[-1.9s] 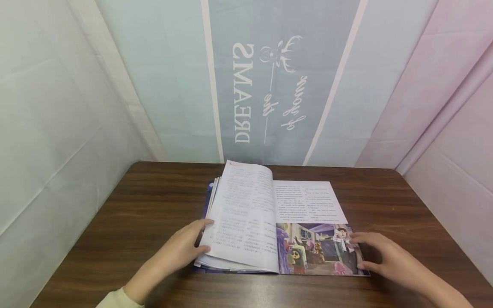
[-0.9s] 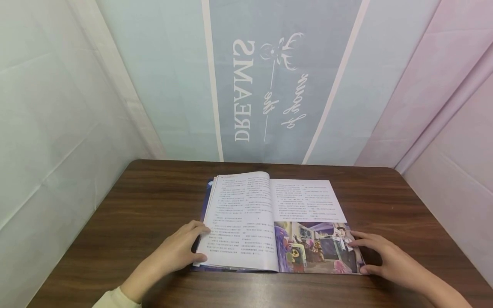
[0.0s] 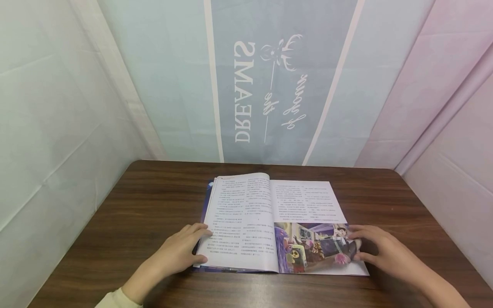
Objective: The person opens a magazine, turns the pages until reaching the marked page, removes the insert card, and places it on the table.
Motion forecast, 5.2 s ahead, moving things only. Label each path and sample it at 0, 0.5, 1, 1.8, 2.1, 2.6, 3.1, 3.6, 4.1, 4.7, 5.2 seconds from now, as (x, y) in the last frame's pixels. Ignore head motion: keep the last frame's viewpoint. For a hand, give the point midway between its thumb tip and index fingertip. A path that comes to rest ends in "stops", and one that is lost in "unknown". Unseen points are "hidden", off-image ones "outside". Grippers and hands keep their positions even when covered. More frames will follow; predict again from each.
left hand: (212, 251) (213, 248) (238, 230) (284, 227) (297, 226) (305, 223) (291, 215) (258, 207) (233, 210) (217, 219) (211, 231)
right hand: (357, 252) (355, 239) (345, 222) (324, 211) (314, 209) (310, 211) (309, 208) (316, 214) (326, 228) (340, 244) (353, 253)

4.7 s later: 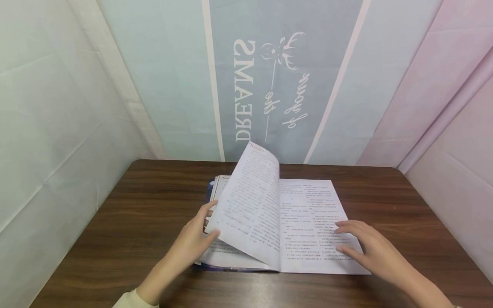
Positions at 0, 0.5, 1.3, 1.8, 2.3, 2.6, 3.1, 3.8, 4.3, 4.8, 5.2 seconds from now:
left hand: (219, 219) (213, 231) (211, 246) stops
right hand: (342, 244) (354, 252) (358, 262) (357, 261) (354, 256) (353, 251) (352, 239) (341, 224) (331, 219) (312, 216) (300, 215)

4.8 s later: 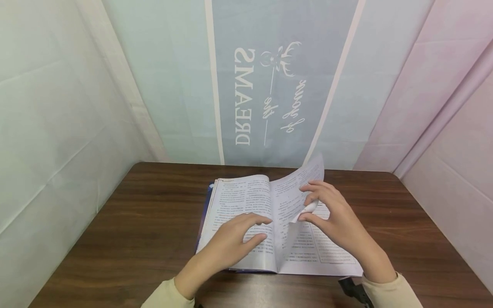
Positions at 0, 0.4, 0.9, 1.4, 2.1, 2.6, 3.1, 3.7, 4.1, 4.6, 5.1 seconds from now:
left hand: (272, 231) (291, 228) (290, 220) (269, 214) (235, 217) (224, 222) (213, 231) (208, 247) stops
right hand: (309, 217) (298, 216) (296, 218) (305, 218) (321, 227) (332, 236) (345, 248) (353, 255) (354, 260) (351, 260) (349, 258)

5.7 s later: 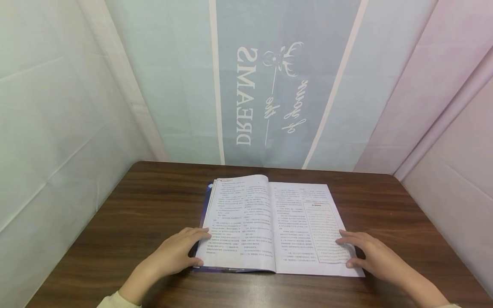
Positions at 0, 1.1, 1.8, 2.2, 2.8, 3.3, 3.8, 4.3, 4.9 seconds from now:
left hand: (208, 253) (210, 252) (275, 234) (296, 224) (294, 215) (274, 209) (238, 208) (215, 216) (206, 235)
right hand: (347, 258) (346, 242) (329, 219) (307, 211) (299, 206) (310, 199) (322, 222) (341, 240) (353, 248)

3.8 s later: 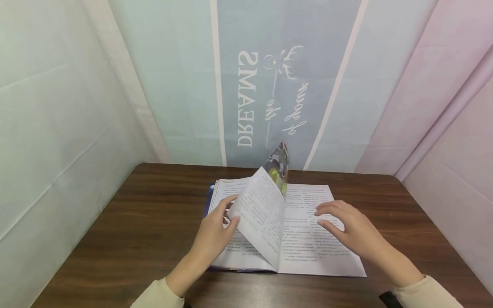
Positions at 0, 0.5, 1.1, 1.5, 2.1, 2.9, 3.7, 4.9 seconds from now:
left hand: (240, 209) (218, 217) (210, 235) (209, 245) (209, 246) (210, 246) (231, 235) (291, 216)
right hand: (323, 222) (342, 239) (354, 246) (354, 252) (353, 259) (352, 250) (341, 225) (293, 210)

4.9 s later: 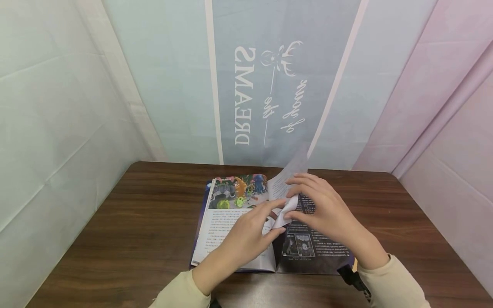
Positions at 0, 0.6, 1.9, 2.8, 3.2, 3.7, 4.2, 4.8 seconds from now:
left hand: (290, 217) (281, 216) (220, 224) (215, 248) (212, 250) stops
right hand: (292, 211) (295, 207) (332, 246) (355, 260) (353, 261) (350, 261) (351, 253) (348, 241)

